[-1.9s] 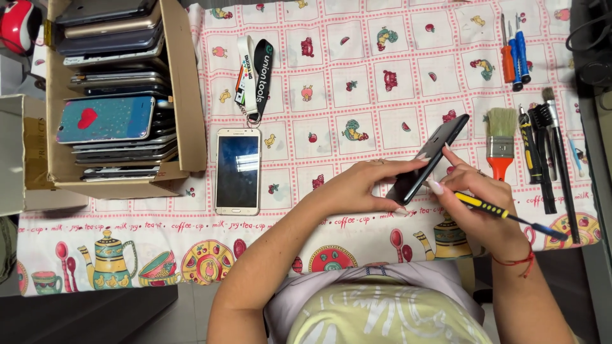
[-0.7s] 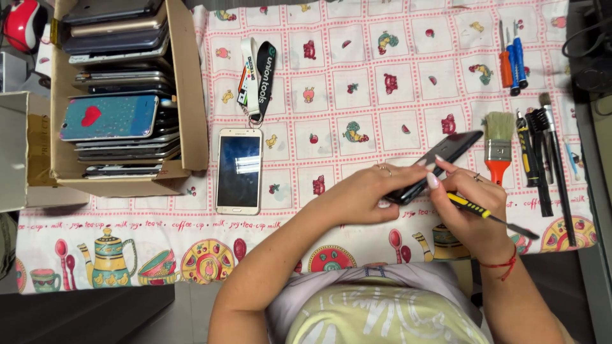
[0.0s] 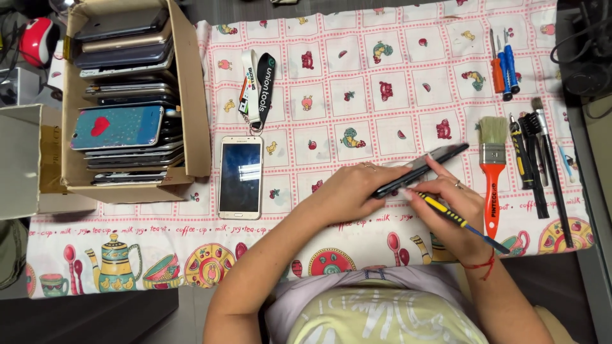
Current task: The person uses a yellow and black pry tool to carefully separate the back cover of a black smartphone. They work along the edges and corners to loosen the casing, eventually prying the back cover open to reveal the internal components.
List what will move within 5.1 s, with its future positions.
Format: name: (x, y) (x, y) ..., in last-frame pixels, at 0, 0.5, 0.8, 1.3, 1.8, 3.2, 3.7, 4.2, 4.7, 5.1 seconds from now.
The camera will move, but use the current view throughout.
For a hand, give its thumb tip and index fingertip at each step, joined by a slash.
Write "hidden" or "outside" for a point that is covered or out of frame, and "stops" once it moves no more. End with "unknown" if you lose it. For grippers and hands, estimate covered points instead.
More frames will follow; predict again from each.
black smartphone: (421, 170) (394, 183) (393, 184) (393, 177) stops
yellow and black pry tool: (449, 214) (422, 233) (416, 235) (404, 231) (402, 227) (444, 214) (469, 207) (462, 215) (438, 230) (427, 233)
left hand: (382, 202)/(410, 172) (367, 209)/(384, 183) (367, 205)/(382, 183) (367, 197)/(378, 178) (369, 198)/(379, 178) (363, 189)/(377, 177) (363, 190)/(378, 176) (366, 197)/(383, 180) (368, 191)/(386, 175) (368, 193)/(387, 176)
right hand: (408, 195)/(415, 196) (387, 215)/(388, 209) (382, 218)/(384, 211) (378, 222)/(381, 199) (380, 223)/(383, 191) (472, 216)/(427, 194) (440, 188)/(446, 183) (431, 196)/(431, 202) (411, 206)/(413, 210) (405, 211)/(407, 208)

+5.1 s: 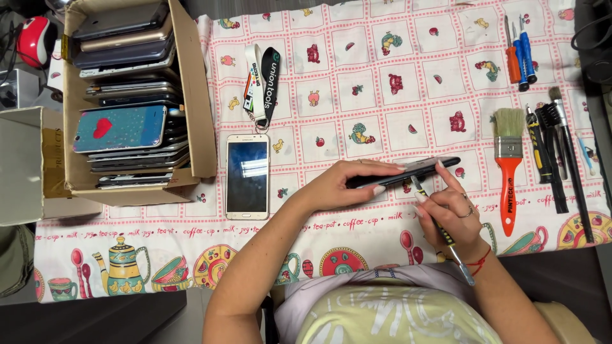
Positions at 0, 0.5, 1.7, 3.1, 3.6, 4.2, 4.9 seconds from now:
yellow and black pry tool: (442, 229) (453, 228) (442, 229) (455, 218) (491, 202) (499, 196) (501, 194)
left hand: (380, 190)/(399, 172) (381, 191)/(400, 172) (382, 190)/(399, 170) (386, 200)/(401, 174) (378, 184)/(391, 163) stops
right hand: (418, 207)/(420, 204) (421, 204)/(420, 200) (416, 205)/(416, 200) (422, 193)/(421, 195) (475, 177)/(467, 179) (488, 169)/(476, 171) (491, 168)/(480, 174)

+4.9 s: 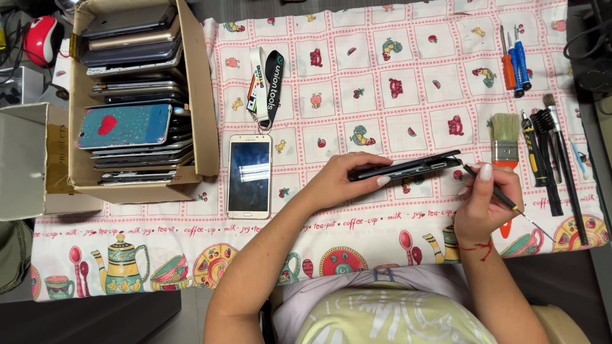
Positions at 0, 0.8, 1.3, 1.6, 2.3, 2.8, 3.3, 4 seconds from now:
yellow and black pry tool: (499, 195) (498, 194) (498, 193) (498, 192) (492, 185) (488, 182) (487, 173) (485, 171)
left hand: (381, 181)/(391, 165) (381, 182)/(390, 165) (382, 183)/(390, 165) (383, 186)/(390, 165) (382, 194)/(387, 143) (380, 189)/(390, 160) (383, 199)/(388, 149) (384, 219)/(390, 143)
right hand: (489, 169)/(479, 176) (486, 167)/(475, 174) (485, 167)/(475, 174) (485, 165)/(475, 172) (480, 161)/(470, 163) (475, 159)/(465, 159) (491, 156)/(465, 150) (471, 152)/(465, 160)

